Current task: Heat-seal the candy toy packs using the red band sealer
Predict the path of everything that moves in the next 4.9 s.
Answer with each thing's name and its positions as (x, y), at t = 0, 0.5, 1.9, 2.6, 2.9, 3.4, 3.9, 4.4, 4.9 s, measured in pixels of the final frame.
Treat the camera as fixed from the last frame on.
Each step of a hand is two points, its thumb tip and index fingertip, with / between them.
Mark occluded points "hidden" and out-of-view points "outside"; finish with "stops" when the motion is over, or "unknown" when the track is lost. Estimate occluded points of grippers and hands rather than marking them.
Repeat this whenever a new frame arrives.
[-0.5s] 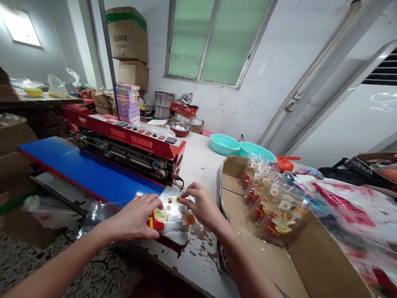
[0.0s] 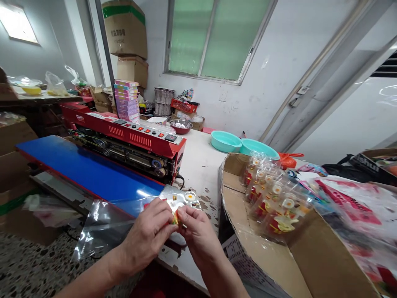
fries candy toy pack: (169, 207) (174, 208) (165, 212) (168, 212) (170, 210) (172, 208) (170, 213) (169, 213) (166, 215)
left hand: (177, 220)/(173, 230) (173, 215)/(169, 222) (155, 218)/(156, 209) (173, 214)/(180, 207) (175, 210)/(178, 206) (165, 222)/(181, 196) (175, 208)/(176, 202) (174, 207)/(174, 207) (175, 209)/(176, 202)
right hand: (176, 209)/(177, 218) (172, 214)/(174, 225) (183, 202)/(186, 203) (181, 206)/(193, 190) (179, 205)/(192, 189) (180, 204)/(191, 188) (179, 206)/(190, 188) (178, 206)/(188, 187) (177, 206)/(185, 187)

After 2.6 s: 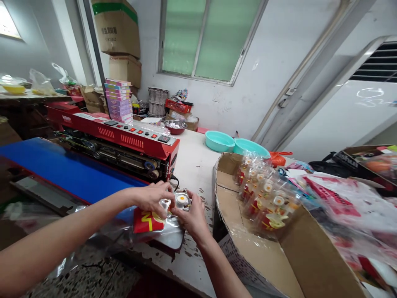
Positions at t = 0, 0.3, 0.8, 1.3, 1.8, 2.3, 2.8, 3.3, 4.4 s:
fries candy toy pack: (160, 215) (162, 214) (164, 211) (162, 216) (161, 216) (158, 218) (159, 219) (158, 222) (149, 230)
left hand: (166, 217)/(174, 209) (168, 212)/(171, 208) (158, 225)/(174, 198) (168, 211)/(170, 204) (167, 209)/(167, 209) (168, 212)/(169, 204) (165, 215)/(166, 209) (178, 199)/(172, 199) (162, 202)/(162, 185)
right hand: (174, 208)/(187, 191) (173, 207)/(186, 190) (173, 206)/(185, 189) (172, 208)/(183, 189) (171, 208)/(182, 188) (170, 208)/(179, 189) (170, 209)/(179, 189) (177, 198)/(177, 185) (176, 191)/(181, 196)

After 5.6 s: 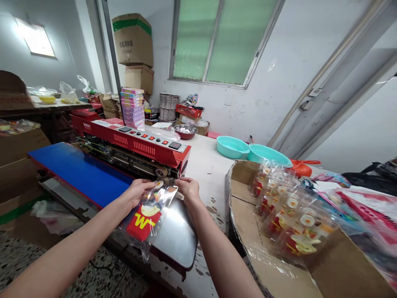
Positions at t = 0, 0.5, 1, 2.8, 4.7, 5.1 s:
fries candy toy pack: (151, 211) (133, 182) hidden hidden hidden hidden
fries candy toy pack: (305, 236) (305, 236) (310, 239) (172, 256) hidden hidden
fries candy toy pack: hidden hidden hidden (306, 232) (306, 232) (304, 221)
right hand: (175, 178)/(181, 179) (245, 217)/(249, 207) (339, 230)/(338, 224) (187, 204)/(193, 203) (331, 220)/(338, 223) (339, 195)/(339, 196)

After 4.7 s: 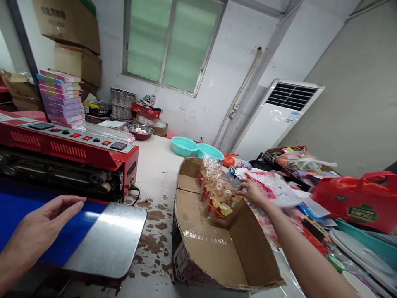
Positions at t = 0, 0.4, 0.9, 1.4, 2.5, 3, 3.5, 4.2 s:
fries candy toy pack: (225, 204) (208, 196) (127, 235) (96, 266) (23, 218) hidden hidden hidden
fries candy toy pack: hidden hidden (202, 204) (202, 204) (202, 204) (217, 200) (216, 190) hidden
right hand: (235, 192)/(238, 193) (223, 173)/(226, 174) (151, 193)/(155, 193) (113, 202)/(123, 203) (153, 176)/(158, 177) (222, 188)/(229, 180) (228, 174)/(233, 178) (141, 191)/(148, 195)

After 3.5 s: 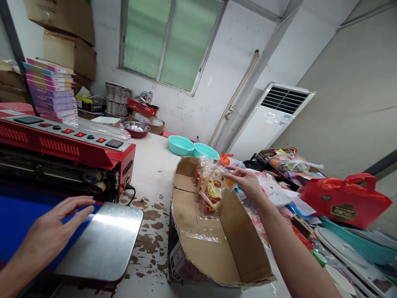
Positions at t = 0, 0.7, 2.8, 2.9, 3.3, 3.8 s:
fries candy toy pack: hidden (202, 207) (213, 194) (211, 190) (152, 195) (90, 259)
left hand: (97, 208)/(98, 201) (123, 204)/(118, 188) unknown
right hand: (225, 175)/(229, 178) (139, 193)/(146, 196) (207, 193)/(228, 182) (206, 185)/(228, 171) (144, 204)/(175, 166) (129, 193)/(138, 195)

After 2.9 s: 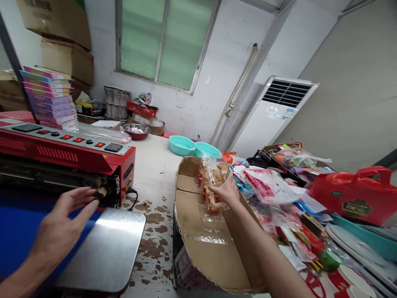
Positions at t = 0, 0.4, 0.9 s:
fries candy toy pack: (215, 190) (153, 200) (89, 274)
left hand: (100, 199)/(91, 189) (156, 203)/(150, 183) (107, 238)/(115, 213)
right hand: (210, 186)/(232, 170) (145, 210)/(177, 168) (129, 199)/(139, 201)

